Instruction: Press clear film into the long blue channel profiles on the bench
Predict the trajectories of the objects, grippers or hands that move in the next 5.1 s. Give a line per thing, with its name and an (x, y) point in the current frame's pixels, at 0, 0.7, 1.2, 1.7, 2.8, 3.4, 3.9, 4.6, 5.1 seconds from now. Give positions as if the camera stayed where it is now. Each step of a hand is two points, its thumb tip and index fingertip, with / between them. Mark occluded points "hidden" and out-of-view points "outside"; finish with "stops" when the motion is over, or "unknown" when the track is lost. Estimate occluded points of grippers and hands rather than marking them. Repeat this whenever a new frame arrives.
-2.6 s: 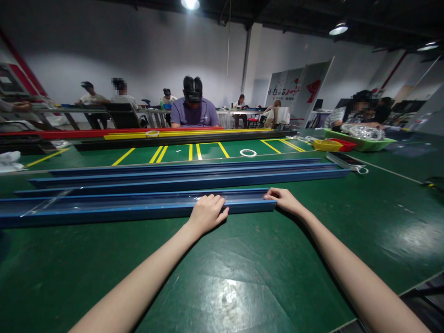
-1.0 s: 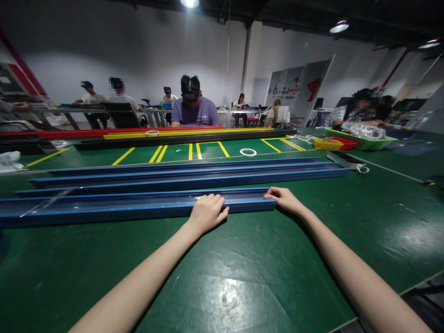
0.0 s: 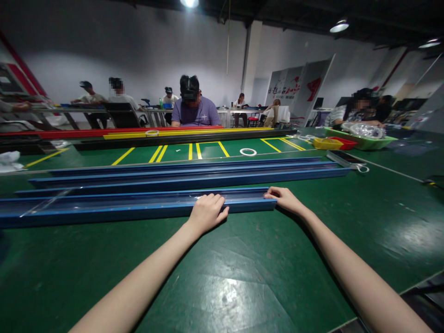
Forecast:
left hand: (227, 208)/(221, 207) (227, 208)/(221, 206) (228, 208)/(223, 204) (227, 206)/(222, 205) (208, 212)/(199, 204) (208, 211)/(197, 208) (209, 211)/(199, 207) (209, 211)/(198, 205) (208, 210)/(199, 203)
right hand: (265, 196)/(269, 200) (265, 196)/(269, 200) (265, 196)/(269, 200) (265, 196)/(268, 201) (266, 195)/(270, 200) (266, 195)/(270, 200) (257, 175)/(258, 180) (222, 182)/(229, 192) (223, 179)/(233, 191)

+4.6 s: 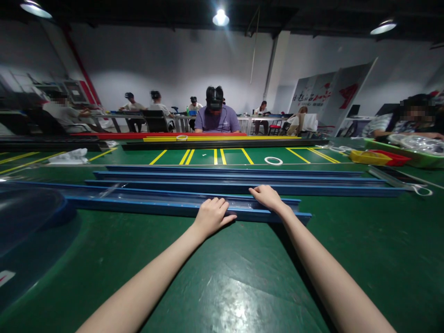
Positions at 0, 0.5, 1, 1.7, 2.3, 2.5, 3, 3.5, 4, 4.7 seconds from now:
long blue channel profile: (167, 204) (167, 203) (176, 205) stops
right hand: (249, 189)/(255, 200) (250, 187)/(260, 199) (262, 190)/(276, 198) (257, 203)/(270, 201) (258, 204)/(269, 201) (257, 204)/(270, 201) (257, 204)/(270, 201) (257, 203)/(270, 202) stops

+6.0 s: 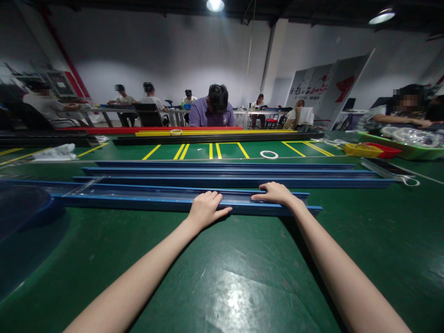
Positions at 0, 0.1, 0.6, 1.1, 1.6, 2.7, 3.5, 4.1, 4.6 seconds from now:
long blue channel profile: (171, 200) (171, 200) (171, 199) (171, 200) (172, 200) (187, 200) stops
right hand: (251, 198)/(261, 197) (251, 198)/(261, 197) (251, 198)/(260, 197) (243, 195)/(239, 193) (242, 194)/(237, 194) (272, 197)/(268, 194) (270, 198)/(273, 197) (255, 197)/(257, 194) (255, 197)/(257, 194)

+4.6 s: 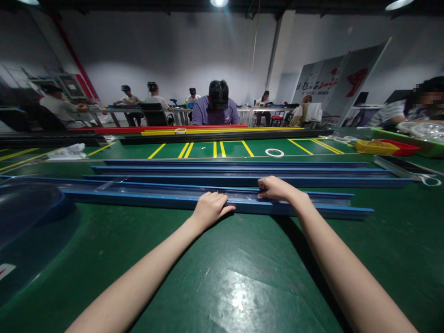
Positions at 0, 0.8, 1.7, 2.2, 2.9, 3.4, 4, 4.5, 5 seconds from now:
long blue channel profile: (194, 198) (194, 198) (194, 198) (195, 198) (195, 198) (195, 199) (193, 197) (194, 198) (204, 198)
right hand: (260, 196)/(262, 193) (260, 196)/(262, 193) (250, 197)/(259, 195) (249, 196)/(257, 193) (250, 196)/(257, 192) (250, 196)/(257, 193) (243, 193)/(244, 192) (249, 191)/(247, 192) (271, 193)/(263, 194)

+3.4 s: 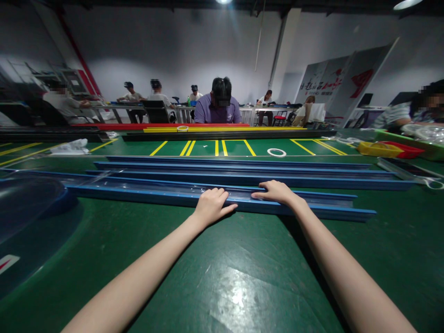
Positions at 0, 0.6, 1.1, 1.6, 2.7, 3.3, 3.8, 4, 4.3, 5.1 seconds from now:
long blue channel profile: (196, 196) (195, 195) (195, 196) (205, 196) stops
right hand: (251, 195)/(259, 192) (245, 192)/(245, 191) (251, 190)/(248, 191) (273, 192)/(265, 193) (254, 195)/(254, 192) (252, 195)/(254, 191) (252, 195)/(254, 192) (252, 195)/(254, 192) (251, 195)/(254, 192) (247, 194)/(253, 192)

